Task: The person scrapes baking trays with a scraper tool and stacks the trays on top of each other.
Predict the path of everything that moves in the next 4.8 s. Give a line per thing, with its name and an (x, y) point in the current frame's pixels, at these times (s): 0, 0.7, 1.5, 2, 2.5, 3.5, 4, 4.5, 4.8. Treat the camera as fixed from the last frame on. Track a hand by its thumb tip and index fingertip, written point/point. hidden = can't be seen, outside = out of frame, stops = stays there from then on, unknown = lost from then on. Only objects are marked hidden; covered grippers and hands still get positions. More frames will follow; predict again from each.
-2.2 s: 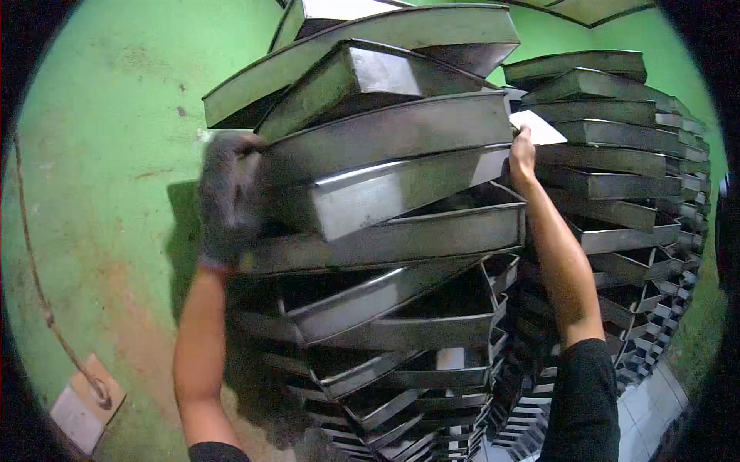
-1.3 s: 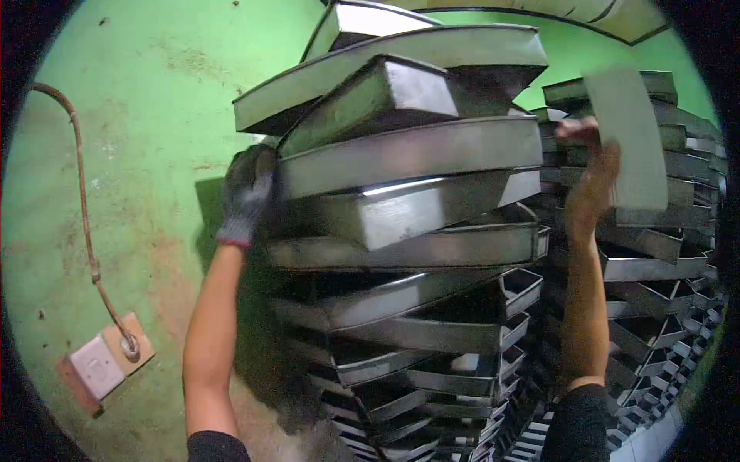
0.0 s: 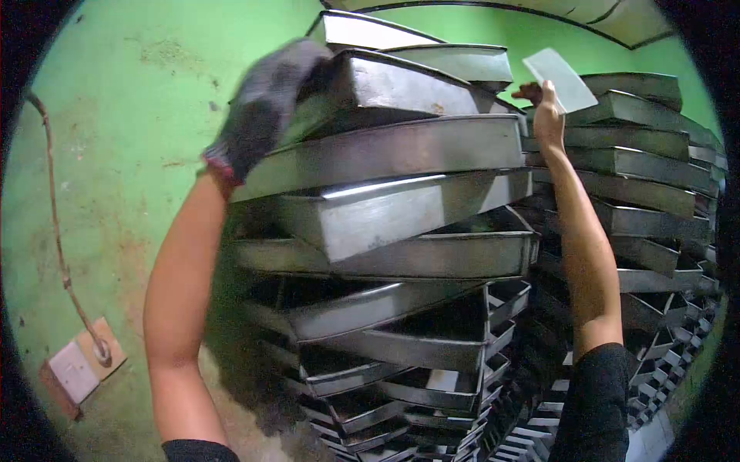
white plastic scraper: (561, 81) (563, 56) (462, 7) (612, 207) hidden hidden hidden hidden hidden
small stack of metal baking trays: (387, 104) (355, 107) (364, 83) (248, 116) hidden hidden hidden hidden hidden
left hand: (298, 81)/(302, 52) (231, 84)/(231, 68) outside/(285, 15) (125, 274)/(148, 240) unknown
right hand: (547, 80)/(522, 87) (536, 53)/(502, 53) (452, 19)/(451, 33) (556, 237)/(529, 206) unknown

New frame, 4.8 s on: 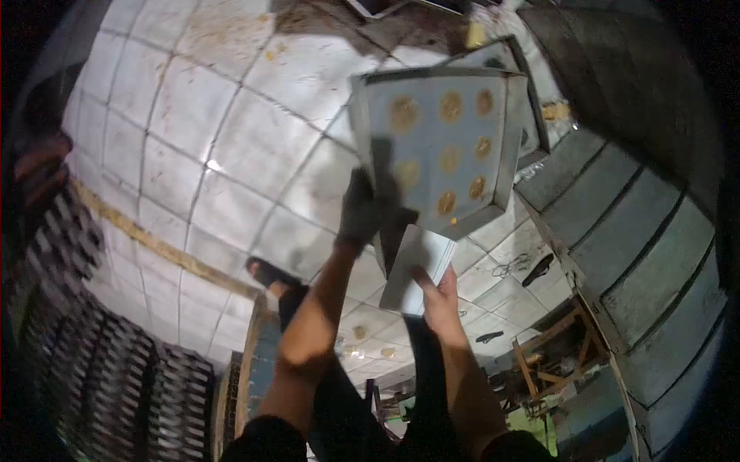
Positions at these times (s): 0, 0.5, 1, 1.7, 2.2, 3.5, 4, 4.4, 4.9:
white plastic scraper: (417, 270) (221, 313) (234, 205) (261, 297) (246, 302) (211, 330) (307, 336) (431, 296) (442, 310)
baking tray with golden spots: (442, 152) (216, 259) (232, 256) (232, 252) (214, 262) (151, 229) (157, 211) stops
baking tray with dark spots: (523, 98) (523, 98) (523, 98) (523, 98) (523, 98) (523, 98) (523, 98) (523, 98) (420, 148)
left hand: (383, 195)/(377, 175) (227, 318)/(214, 304) (236, 313)/(236, 307) (231, 310)/(230, 302) (215, 317)/(211, 311) (149, 286)/(146, 281) (222, 266)/(217, 260) (422, 181)/(407, 175) (372, 224)/(352, 199)
right hand: (414, 271)/(418, 252) (233, 316)/(222, 306) (243, 220)/(241, 212) (270, 286)/(262, 280) (250, 301)/(253, 287) (209, 334)/(215, 328) (302, 340)/(309, 331) (427, 299)/(440, 286) (435, 309)/(444, 293)

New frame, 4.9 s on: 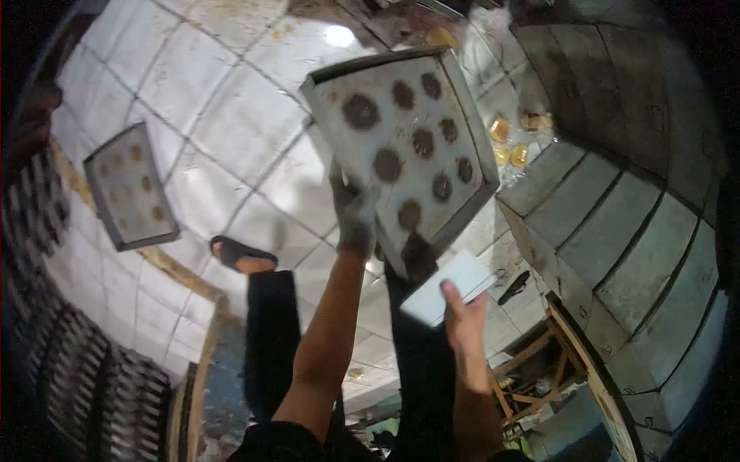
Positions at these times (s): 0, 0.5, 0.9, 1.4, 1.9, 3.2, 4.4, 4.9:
white plastic scraper: (447, 289) (135, 215) (36, 263) (43, 255) (49, 248) (256, 288) (216, 222) (130, 218)
baking tray with dark spots: (407, 150) (119, 292) (96, 297) (38, 345) (84, 246) hidden (121, 200) (121, 200)
baking tray with dark brown spots: (460, 99) (460, 99) (460, 99) (460, 99) (460, 99) (460, 99) (172, 179) (128, 169)
left hand: (371, 189)/(351, 163) (164, 410)/(154, 382) (143, 406)/(142, 385) unknown
right hand: (440, 286)/(448, 270) (151, 254)/(141, 235) (49, 290)/(42, 275) (50, 257)/(47, 239) (46, 252)/(51, 237) (247, 290)/(263, 274) (205, 222)/(223, 203) (135, 219)/(131, 210)

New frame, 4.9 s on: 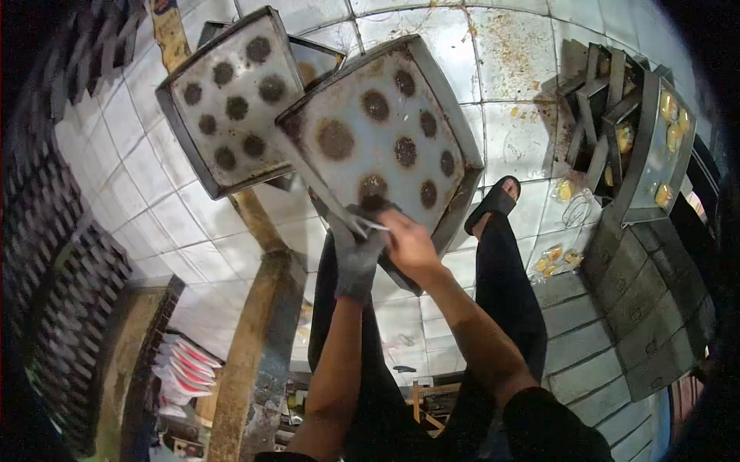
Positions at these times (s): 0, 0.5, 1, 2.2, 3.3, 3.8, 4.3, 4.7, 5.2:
white plastic scraper: (370, 222) (425, 129) (418, 68) hidden (256, 97) (318, 164) (331, 156) (360, 174) (536, 294)
baking tray with dark brown spots: (382, 156) (382, 152) (382, 146) (618, 267) (206, 129) (223, 117) (215, 123) (258, 144) (258, 144)
baking tray with pale golden spots: (661, 144) (661, 144) (661, 144) (661, 144) (661, 144) (661, 144) (661, 144) (661, 144) (623, 137)
left hand: (374, 234)/(356, 209) (372, 244)/(355, 229) (376, 236)/(357, 221) (534, 372)/(554, 350) (220, 189)/(218, 188) (249, 195)/(245, 187) (253, 193)/(243, 185) (254, 210)/(241, 204) (632, 160)/(613, 131)
right hand: (385, 233)/(381, 218) (432, 144)/(427, 135) (422, 83)/(422, 79) (564, 144)/(560, 128) (244, 107)/(264, 98) (322, 170)/(323, 167) (337, 156)/(339, 153) (361, 180)/(355, 171) (536, 289)/(527, 286)

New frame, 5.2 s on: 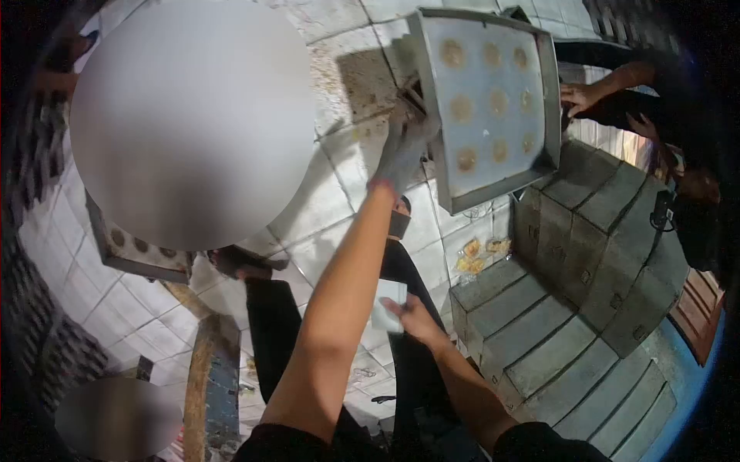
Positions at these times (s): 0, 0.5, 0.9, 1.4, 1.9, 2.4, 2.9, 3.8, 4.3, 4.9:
white plastic scraper: (390, 305) (386, 313) (239, 279) (271, 206) (258, 165) (301, 225) (292, 276) (217, 184) (126, 264) (150, 266)
baking tray with pale golden spots: (491, 106) (351, 190) (267, 218) (256, 219) (259, 213) (272, 206) (273, 205) (135, 198) (111, 312) (104, 233)
left hand: (431, 130)/(410, 111) (287, 278)/(274, 256) (255, 291)/(246, 278) (244, 280)/(228, 269) (244, 271)/(228, 266) (249, 277)/(238, 269) (255, 276)/(240, 265) (200, 360)/(156, 340) (147, 385)/(148, 381) (135, 287)/(138, 291)
right hand: (384, 300)/(381, 299) (381, 316)/(373, 294) (255, 282)/(242, 271) (275, 217)/(269, 209) (264, 175)/(259, 167) (314, 233)/(309, 224) (303, 284)/(296, 269) (201, 204)/(218, 186) (116, 268)/(130, 254) (143, 268)/(152, 257)

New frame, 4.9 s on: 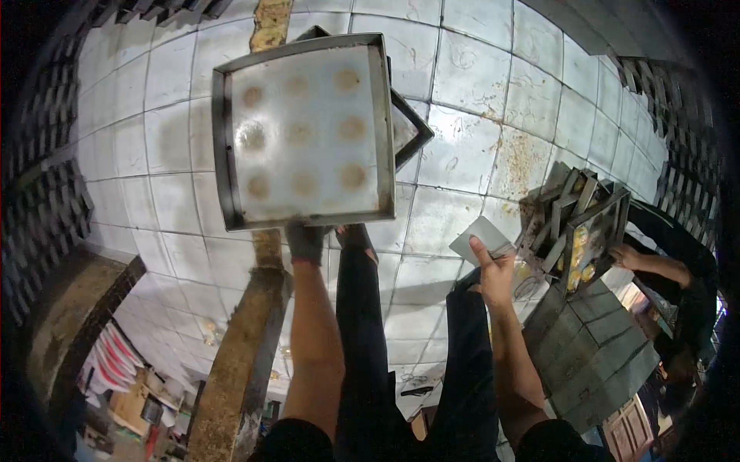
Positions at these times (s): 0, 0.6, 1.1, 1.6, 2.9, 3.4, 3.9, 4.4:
white plastic scraper: (481, 243) (462, 249) (504, 302) (552, 321) (519, 394) (588, 301) (550, 362) (610, 305)
baking tray with pale golden spots: (301, 132) (311, 136) (325, 136) (325, 136) (325, 136) hidden hidden hidden
baking tray with brown spots and crumbs: (595, 240) (595, 240) (595, 240) (589, 248) (555, 324) (538, 310) (596, 301) (644, 318)
left hand: (304, 215)/(303, 221) (313, 211)/(318, 208) (450, 242)/(447, 237) (577, 271)/(572, 267) (426, 443)/(441, 407) (422, 431)/(410, 401) (490, 420)/(476, 393) (567, 396)/(577, 383)
right hand: (475, 240)/(475, 234) (455, 249)/(455, 242) (502, 300)/(499, 294) (556, 319)/(552, 318) (534, 373)/(533, 369) (575, 327)/(578, 313) (553, 369)/(553, 365) (616, 300)/(615, 289)

